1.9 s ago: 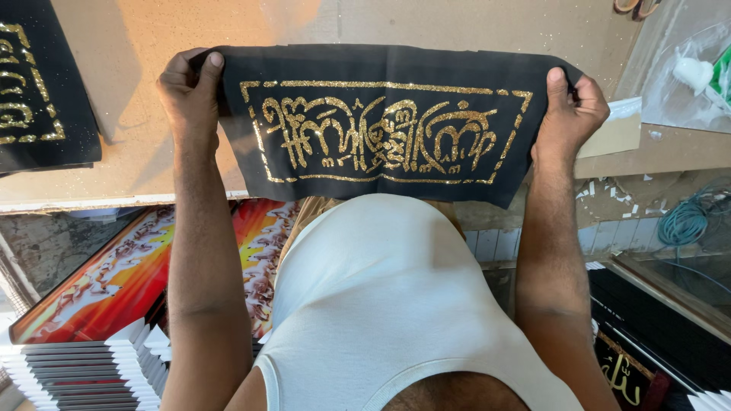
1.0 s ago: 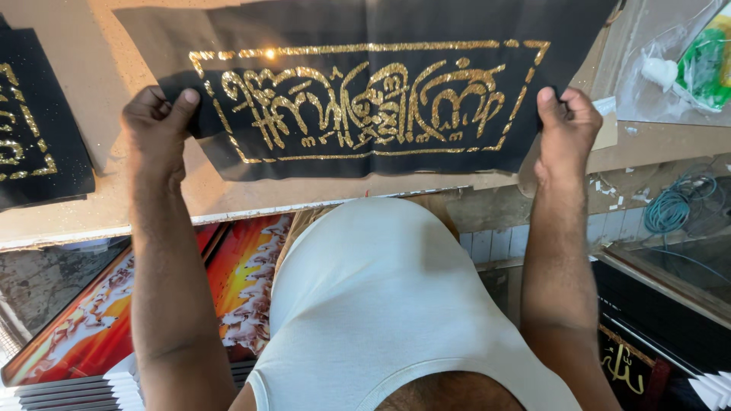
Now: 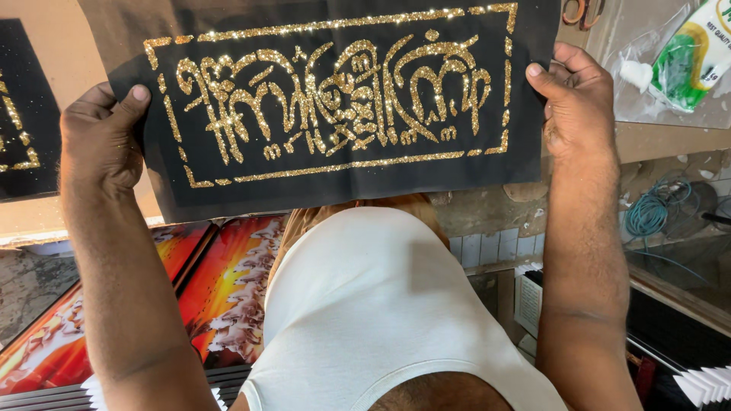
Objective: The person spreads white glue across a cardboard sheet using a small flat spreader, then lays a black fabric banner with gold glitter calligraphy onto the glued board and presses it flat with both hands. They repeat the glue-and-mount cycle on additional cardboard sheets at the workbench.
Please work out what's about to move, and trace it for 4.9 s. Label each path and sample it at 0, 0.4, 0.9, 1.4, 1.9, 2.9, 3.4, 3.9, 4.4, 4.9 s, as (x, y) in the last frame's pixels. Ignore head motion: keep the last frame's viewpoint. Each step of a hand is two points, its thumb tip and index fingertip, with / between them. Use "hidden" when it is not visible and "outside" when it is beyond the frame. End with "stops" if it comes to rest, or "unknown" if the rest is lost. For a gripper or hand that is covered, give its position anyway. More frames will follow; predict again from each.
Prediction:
black fabric banner with gold calligraphy: (337, 100) (345, 85) (377, 70) (370, 74) (378, 89) (383, 112) (387, 119) (395, 121) (396, 122) (397, 112)
left hand: (143, 89)/(140, 82) (148, 74)/(147, 66) (171, 51)/(185, 58) (188, 54)/(201, 53) (242, 72)/(220, 65) (325, 129)/(274, 88) (323, 99)/(269, 59) (333, 104)/(278, 59) (334, 109)/(277, 64) (327, 97)/(271, 62)
right hand: (531, 72)/(546, 51) (539, 51)/(532, 38) (548, 26)/(538, 37) (546, 40)/(526, 37) (516, 56)/(522, 52) (457, 129)/(501, 90) (457, 96)/(506, 50) (462, 96)/(515, 55) (413, 122)/(445, 62) (472, 99)/(518, 57)

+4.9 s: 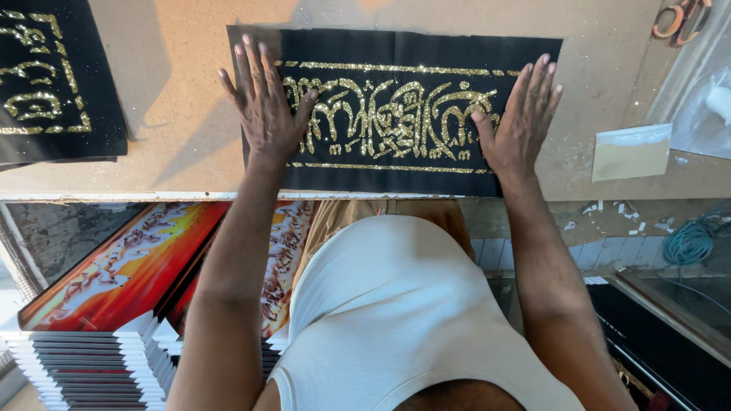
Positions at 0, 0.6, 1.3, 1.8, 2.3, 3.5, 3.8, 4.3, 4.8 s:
black fabric banner with gold calligraphy: (391, 114) (397, 120) (412, 110) (414, 110) (400, 118) (389, 109) (391, 106) (389, 114) (389, 119)
left hand: (318, 91)/(261, 47) (331, 139)/(276, 92) (384, 163)/(360, 115) (401, 184)/(380, 131) (389, 188)/(374, 142) (332, 200)/(320, 157) (316, 153)/(280, 109) (314, 93)/(274, 50) (314, 100)/(273, 58)
right hand: (475, 109)/(533, 67) (464, 155)/(520, 113) (431, 159)/(469, 106) (407, 186)/(426, 125) (411, 172)/(412, 138) (436, 196)/(462, 147) (437, 153)/(470, 99) (451, 101)/(504, 51) (453, 107)/(510, 58)

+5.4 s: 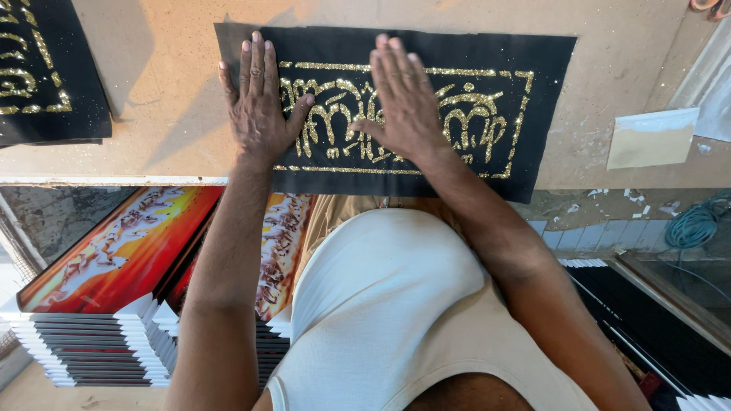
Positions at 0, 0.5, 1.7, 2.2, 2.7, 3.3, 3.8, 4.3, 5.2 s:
black fabric banner with gold calligraphy: (388, 116) (388, 110) (388, 111) (383, 109) (388, 108) (395, 110) (396, 100) (401, 102) (387, 108)
left hand: (312, 94)/(265, 45) (310, 89)/(263, 35) (376, 74)/(344, 47) (264, 24)/(243, 50) (279, 40)/(262, 42) (289, 24)/(268, 47) (373, 71)/(354, 15) (318, 69)/(275, 10) (336, 164)/(295, 115)
right hand: (356, 126)/(383, 55) (480, 93)/(543, 43) (445, 54)/(467, 59) (516, 38)/(538, 60) (525, 37)/(544, 65) (524, 51)/(543, 71) (472, 54)/(520, 16) (498, 94)/(556, 40) (455, 175)/(490, 123)

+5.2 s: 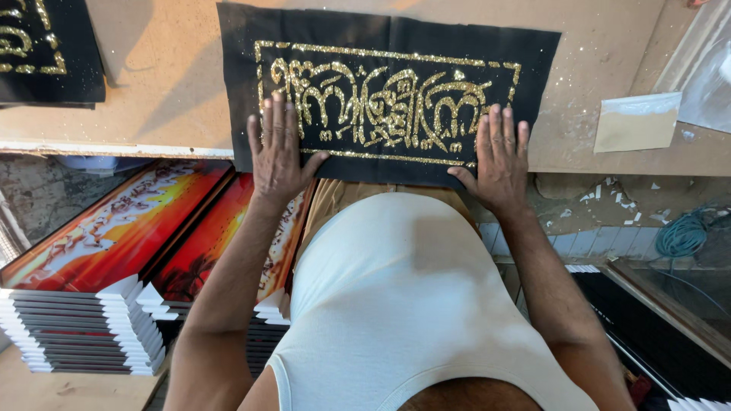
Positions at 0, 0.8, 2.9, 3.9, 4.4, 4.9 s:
black fabric banner with gold calligraphy: (383, 103) (378, 92) outside outside stops
rectangular cardboard sheet: hidden hidden (394, 105) (394, 105) (404, 103) (476, 95)
small flat glue spreader: (636, 122) (636, 122) (636, 122) outside outside (637, 165)
left hand: (329, 154)/(289, 103) (371, 181)/(348, 120) outside (280, 71)/(245, 60) (284, 118)/(254, 112) (324, 108)/(316, 91)
right hand: (449, 169)/(484, 117) (432, 182)/(452, 128) outside outside (725, 107)/outside (618, 189)/(632, 164)

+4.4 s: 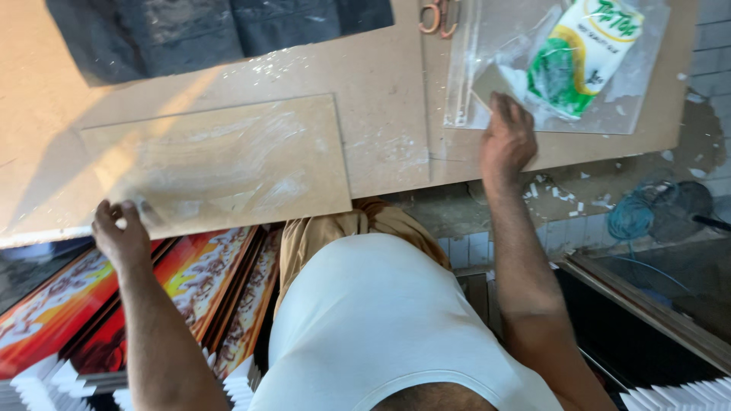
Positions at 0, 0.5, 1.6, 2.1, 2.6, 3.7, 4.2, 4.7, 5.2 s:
black fabric banner with gold calligraphy: (223, 27) (223, 27) hidden hidden hidden hidden hidden (207, 93) hidden
rectangular cardboard sheet: (223, 166) (288, 147) (301, 159) (300, 160) (276, 144) (270, 138) (275, 139) (371, 147) (411, 149)
small flat glue spreader: (495, 89) (431, 182) (201, 226) (258, 240) (290, 216) (264, 210) (220, 244) (408, 247) (482, 247)
left hand: (126, 197)/(101, 196) (165, 181)/(155, 168) (190, 168)/(166, 121) (190, 164)/(166, 124) (178, 197)/(186, 189) (231, 178)/(215, 142) (224, 169)/(221, 148) (212, 135)/(190, 113) unknown
right hand: (499, 119)/(496, 93) (431, 205)/(440, 180) (225, 243)/(222, 232) (274, 245)/(275, 233) (309, 228)/(309, 212) (276, 234)/(276, 219) (261, 251)/(258, 240) (417, 258)/(425, 241) (489, 259)/(494, 236)

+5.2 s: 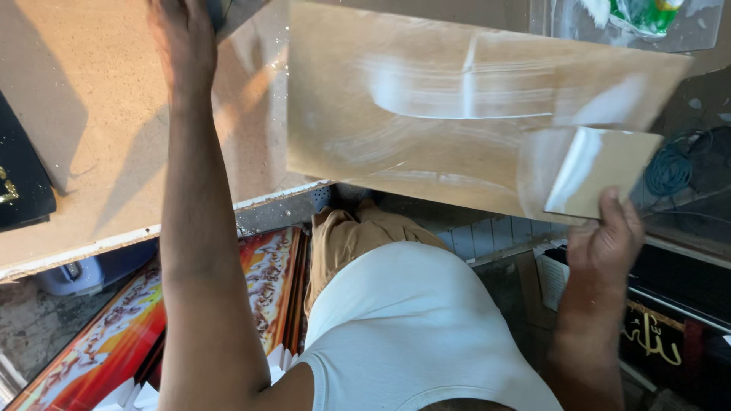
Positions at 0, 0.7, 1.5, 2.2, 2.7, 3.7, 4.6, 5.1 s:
rectangular cardboard sheet: (474, 108) (365, 122) (370, 126) (358, 131) (372, 122) (398, 120) (427, 114) (470, 126)
small flat glue spreader: (601, 174) (464, 119) (348, 171) (278, 245) (350, 204) (388, 213) (450, 203) (505, 223)
right hand: (608, 188)/(601, 168) (475, 149)/(471, 133) (366, 195)/(365, 190) (308, 245)/(298, 235) (368, 213)/(362, 204) (400, 229)/(394, 218) (454, 221)/(455, 208) (510, 238)/(509, 226)

